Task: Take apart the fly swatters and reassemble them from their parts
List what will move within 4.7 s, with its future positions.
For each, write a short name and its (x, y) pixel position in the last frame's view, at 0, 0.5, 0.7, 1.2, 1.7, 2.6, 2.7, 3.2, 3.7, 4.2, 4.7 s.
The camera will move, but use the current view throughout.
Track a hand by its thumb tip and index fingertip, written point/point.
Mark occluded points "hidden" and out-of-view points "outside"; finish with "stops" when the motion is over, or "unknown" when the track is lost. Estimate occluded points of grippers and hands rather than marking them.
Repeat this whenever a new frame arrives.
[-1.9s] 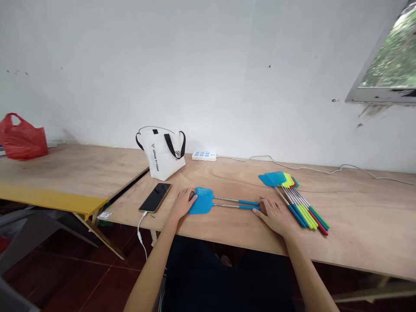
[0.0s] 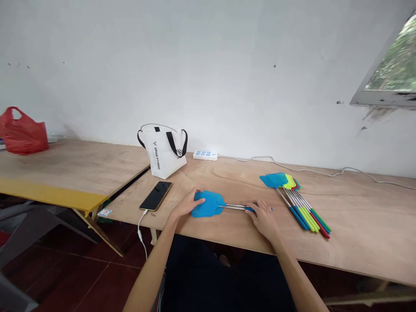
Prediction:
bunch of blue fly swatters: (221, 205) (221, 199) (224, 197) (275, 191) (276, 193) (281, 193) stops
left hand: (205, 198)/(204, 193) (208, 192)/(204, 181) (207, 188)/(203, 178) (210, 195)/(208, 187) (208, 202)/(208, 197) stops
right hand: (248, 209)/(243, 206) (244, 211)/(239, 206) (247, 211)/(241, 206) (282, 205)/(284, 200) (285, 208)/(300, 200) (288, 207)/(294, 201) stops

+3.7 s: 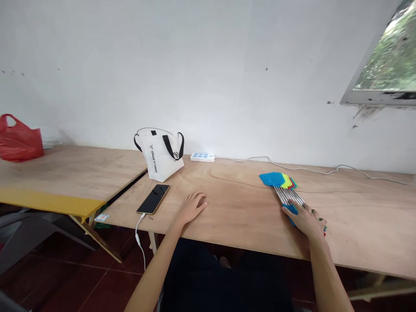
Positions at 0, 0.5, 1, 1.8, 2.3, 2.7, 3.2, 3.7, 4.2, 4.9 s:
bunch of blue fly swatters: (278, 192) (278, 192) (278, 192) (279, 192) (279, 192) (279, 192) (279, 190) (275, 184) stops
bunch of multicoloured fly swatters: (292, 197) (292, 197) (292, 197) (293, 196) (292, 197) (293, 195) (290, 192) (284, 186) stops
right hand: (284, 206)/(291, 199) (284, 206)/(290, 199) (284, 206)/(292, 201) (285, 206)/(291, 201) (285, 206)/(291, 201) (285, 207)/(290, 201) (282, 203)/(287, 197) (273, 194)/(280, 188) (269, 196)/(279, 186) (271, 196)/(279, 183)

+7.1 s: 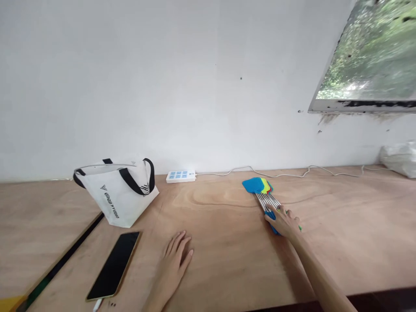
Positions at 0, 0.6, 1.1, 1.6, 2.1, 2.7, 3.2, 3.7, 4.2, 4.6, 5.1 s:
left hand: (190, 252)/(191, 240) (191, 248)/(190, 238) (192, 249)/(192, 239) (191, 253)/(191, 243) (206, 264)/(197, 240) stops
right hand: (268, 215)/(268, 205) (266, 215)/(266, 204) (242, 242)/(245, 217) (245, 253)/(242, 238) (246, 256)/(245, 240) (247, 257)/(246, 241) (246, 259)/(245, 240) (257, 219)/(258, 207) (266, 216)/(263, 207) (266, 216)/(263, 208) (265, 216)/(264, 204)

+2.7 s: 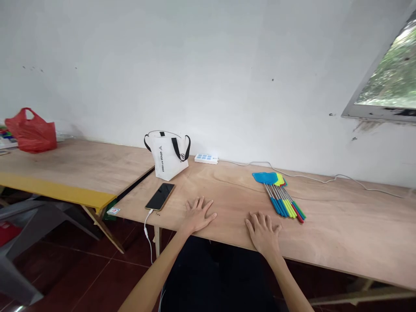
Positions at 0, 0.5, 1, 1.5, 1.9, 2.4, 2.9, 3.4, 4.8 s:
right hand: (248, 223)/(250, 214) (247, 225)/(249, 214) (264, 202)/(267, 194) (273, 203)/(272, 196) (273, 202)/(272, 197) (273, 203)/(274, 195) stops

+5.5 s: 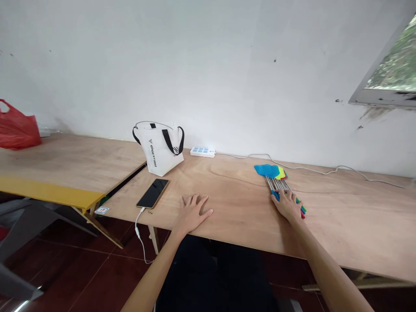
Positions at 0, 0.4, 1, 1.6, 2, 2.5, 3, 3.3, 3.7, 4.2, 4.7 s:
bunch of blue fly swatters: (270, 181) (270, 181) (270, 181) (270, 181) (264, 178) (261, 179) (263, 178) (266, 165) (263, 154) (253, 152) (254, 144)
right hand: (273, 194)/(277, 192) (273, 196)/(274, 191) (274, 197)/(274, 190) (273, 196)/(273, 189) (269, 192)/(270, 186) (268, 187)/(268, 185) (265, 184)/(267, 183) (260, 167)/(261, 169) (255, 160)/(255, 157) (249, 154)/(248, 154) (245, 145)/(248, 143)

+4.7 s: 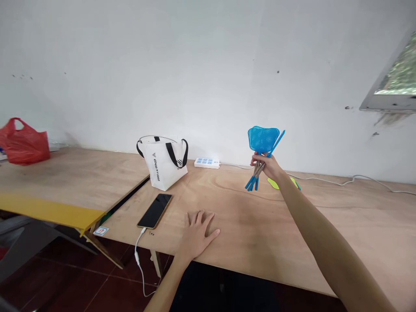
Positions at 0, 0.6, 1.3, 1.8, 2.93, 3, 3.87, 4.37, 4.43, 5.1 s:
bunch of blue fly swatters: (261, 155) (247, 165) (237, 182) (235, 206) (236, 216) (236, 216) (236, 213) (238, 217) stops
left hand: (219, 230)/(214, 215) (219, 230)/(214, 215) (229, 227)/(222, 204) (236, 212)/(234, 228) (233, 220)/(245, 237) (235, 220)/(249, 235) (243, 214)/(236, 210) (239, 218)/(239, 221) (240, 218)/(238, 220) (250, 214)/(250, 218)
right hand: (253, 156)/(255, 154) (237, 159)/(240, 168) (218, 184)/(233, 198) (220, 189)/(232, 196) (235, 197)/(238, 165) (235, 196)/(237, 165) (241, 192)/(253, 174) (242, 198)/(251, 182) stops

